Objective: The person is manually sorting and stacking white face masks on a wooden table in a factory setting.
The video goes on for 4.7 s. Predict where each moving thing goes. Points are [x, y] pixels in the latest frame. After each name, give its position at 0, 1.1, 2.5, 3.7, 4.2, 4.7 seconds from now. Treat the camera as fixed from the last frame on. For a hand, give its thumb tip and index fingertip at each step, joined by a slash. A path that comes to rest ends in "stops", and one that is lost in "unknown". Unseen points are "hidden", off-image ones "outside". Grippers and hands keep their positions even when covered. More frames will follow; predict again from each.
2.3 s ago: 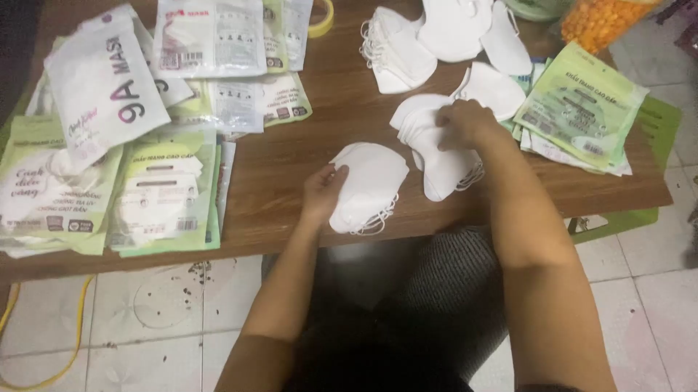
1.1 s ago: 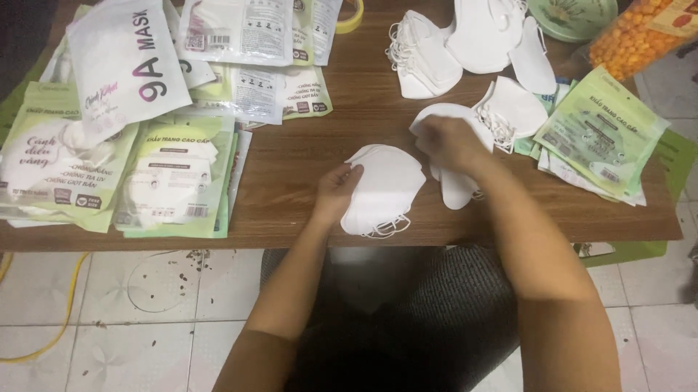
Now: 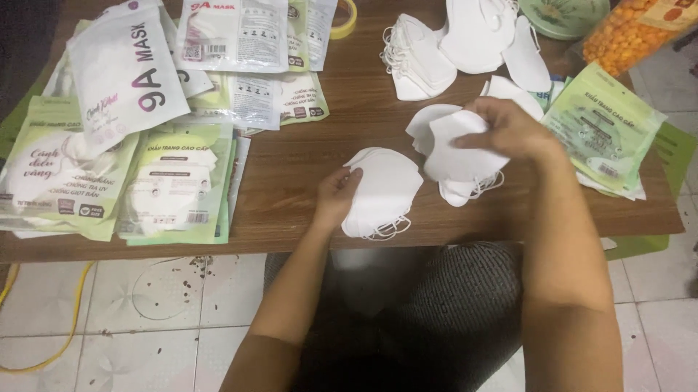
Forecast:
white face mask: [461, 148] [384, 196] hidden hidden hidden hidden
white face mask: hidden [457, 160] [384, 196] [380, 196] [381, 198] [378, 192]
white face mask: hidden hidden [458, 149] [450, 165] [449, 167] [452, 144]
right hand: [461, 146]/[464, 127] [455, 156]/[449, 129] [388, 181]/[388, 158] [452, 166]/[451, 137] [452, 165]/[457, 141] [473, 122]/[474, 110]

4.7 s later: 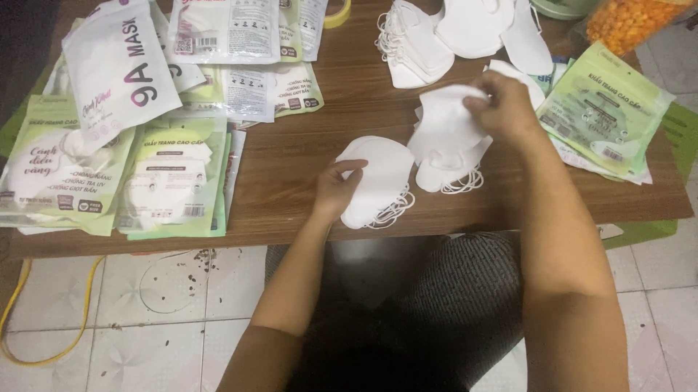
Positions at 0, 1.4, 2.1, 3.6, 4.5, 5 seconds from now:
white face mask: [449, 128] [378, 179] [377, 179] hidden hidden hidden
white face mask: hidden [446, 154] [448, 140] [377, 181] stops
white face mask: hidden hidden hidden [440, 149] [440, 148] [442, 97]
left hand: [359, 172]/[365, 163] [350, 161]/[355, 167] [351, 162]/[355, 166] [347, 161]/[352, 162] [348, 162]/[352, 163] [354, 166]/[351, 165]
right hand: [471, 104]/[472, 91] [454, 152]/[455, 126] [467, 112]/[468, 103] [430, 129]/[430, 116] [439, 146]/[448, 115] [475, 74]/[483, 65]

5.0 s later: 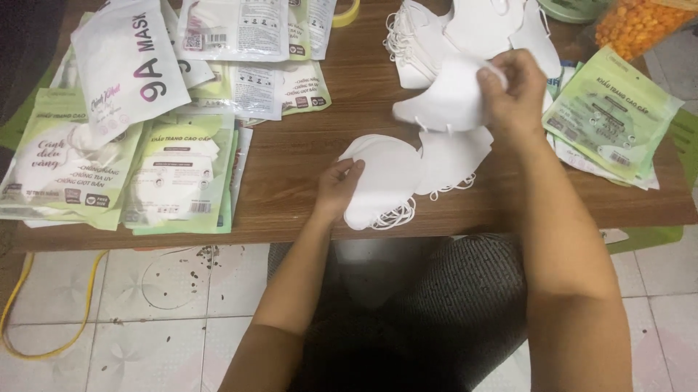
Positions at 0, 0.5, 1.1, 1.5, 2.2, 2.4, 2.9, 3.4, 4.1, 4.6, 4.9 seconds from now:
white face mask: [449, 98] [392, 175] [380, 180] [382, 180] [382, 180] [381, 181] [374, 188] hidden hidden hidden hidden
white face mask: hidden [456, 142] [456, 142] [445, 152] [447, 153] [447, 145] [435, 137] [382, 181] stops
white face mask: hidden hidden hidden hidden hidden hidden hidden [459, 133] [448, 148] [447, 152] [450, 146]
right hand: [484, 75]/[492, 66] [398, 145]/[398, 139] [401, 139]/[400, 132] [450, 139]/[449, 118] [449, 141]/[450, 129] [456, 127]/[460, 115] [458, 107]/[455, 86] [383, 158]/[382, 149] [445, 136]/[456, 110] [445, 140]/[450, 119] [456, 131]/[456, 118]

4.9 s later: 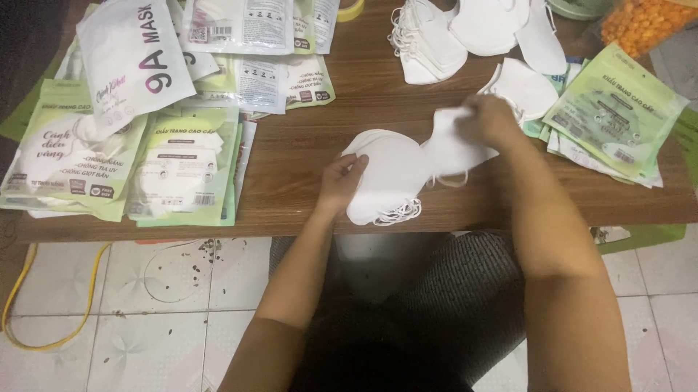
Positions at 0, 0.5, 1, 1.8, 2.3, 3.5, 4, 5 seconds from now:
stack of white face masks: [384, 176] [376, 180] [383, 181] [384, 179] [384, 176] [299, 173] [294, 183] [372, 130]
small stack of white face masks: hidden hidden hidden hidden hidden [402, 183] [405, 161] [438, 118]
white face mask: [456, 143] [416, 167] [392, 180] [388, 178] [388, 175] hidden hidden hidden
white face mask: hidden hidden [468, 131] [455, 143] [445, 101] [302, 173] [295, 184] [371, 128]
left hand: [361, 154]/[364, 159] [359, 155]/[364, 159] [362, 156]/[365, 159] [361, 156]/[362, 158] [363, 161]/[360, 159] [263, 166]/[266, 158] [265, 175]/[271, 171] [358, 107]/[358, 104]
right hand: [463, 127]/[462, 115] [423, 139]/[424, 133] [392, 154]/[390, 148] [449, 135]/[460, 108] [474, 85]/[478, 58] [378, 147]/[380, 135] [376, 181]/[369, 157] [441, 120]/[459, 84]

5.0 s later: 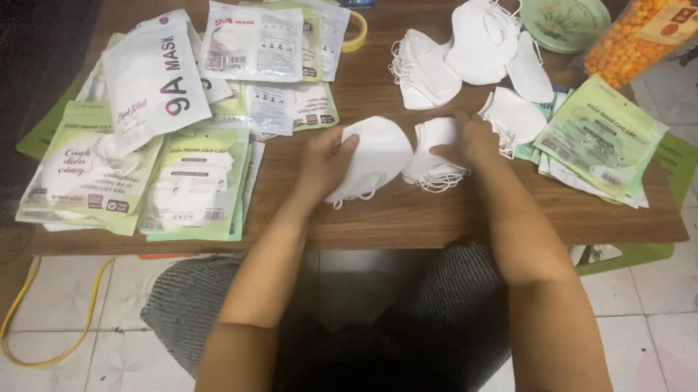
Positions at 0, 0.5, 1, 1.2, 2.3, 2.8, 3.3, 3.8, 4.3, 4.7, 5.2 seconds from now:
stack of white face masks: [371, 159] [370, 165] [366, 169] [368, 169] [373, 178] [371, 162] [371, 165] stops
white face mask: [434, 149] [440, 160] [436, 159] [440, 153] [385, 180] [372, 162] [371, 165] stops
white face mask: hidden hidden hidden hidden [444, 143] [444, 143] [432, 149] stops
left hand: [358, 138]/[359, 135] [354, 142]/[357, 143] [351, 142]/[352, 141] [356, 145]/[357, 143] [373, 154]/[372, 154] [352, 143]/[353, 137] [354, 145]/[357, 140] stops
right hand: [436, 149]/[452, 117] [439, 161]/[460, 141] [452, 146]/[457, 134] [458, 127]/[456, 124] [397, 155]/[398, 150] [446, 163]/[459, 137] [444, 161]/[461, 136] [444, 160]/[458, 138] [442, 162]/[460, 139] [441, 161]/[458, 138] [443, 155]/[450, 141]

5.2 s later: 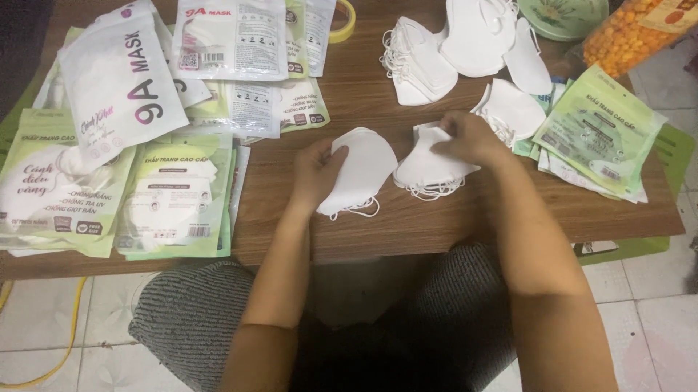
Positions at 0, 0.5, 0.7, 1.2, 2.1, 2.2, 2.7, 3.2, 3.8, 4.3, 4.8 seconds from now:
stack of white face masks: [358, 170] [355, 178] [361, 180] [359, 179] [355, 168] [354, 170] [354, 177] [351, 183] [359, 184] [349, 158] [329, 147]
white face mask: [434, 159] [387, 185] [377, 182] [361, 175] [351, 170] [350, 172] [355, 176] hidden hidden hidden hidden
white face mask: hidden hidden hidden hidden [445, 168] [445, 168] [443, 159] [397, 182] [382, 188] [370, 185] [372, 221]
left hand: [343, 147]/[342, 142] [355, 157]/[355, 150] [357, 160]/[357, 153] [354, 160]/[352, 151] [333, 149]/[334, 140] [334, 151]/[336, 144] [336, 158]/[336, 149] [348, 159]/[348, 152] [351, 160]/[350, 151] [327, 147]/[325, 137] [302, 144]/[299, 132]
right hand: [435, 151]/[441, 135] [393, 184]/[399, 166] [382, 180]/[389, 165] [378, 174]/[385, 159] [437, 169]/[439, 126] [438, 169]/[440, 125] [457, 141]/[455, 129] [406, 155]/[406, 142] [395, 163]/[397, 148] [423, 155]/[419, 141] [384, 195]/[380, 179]

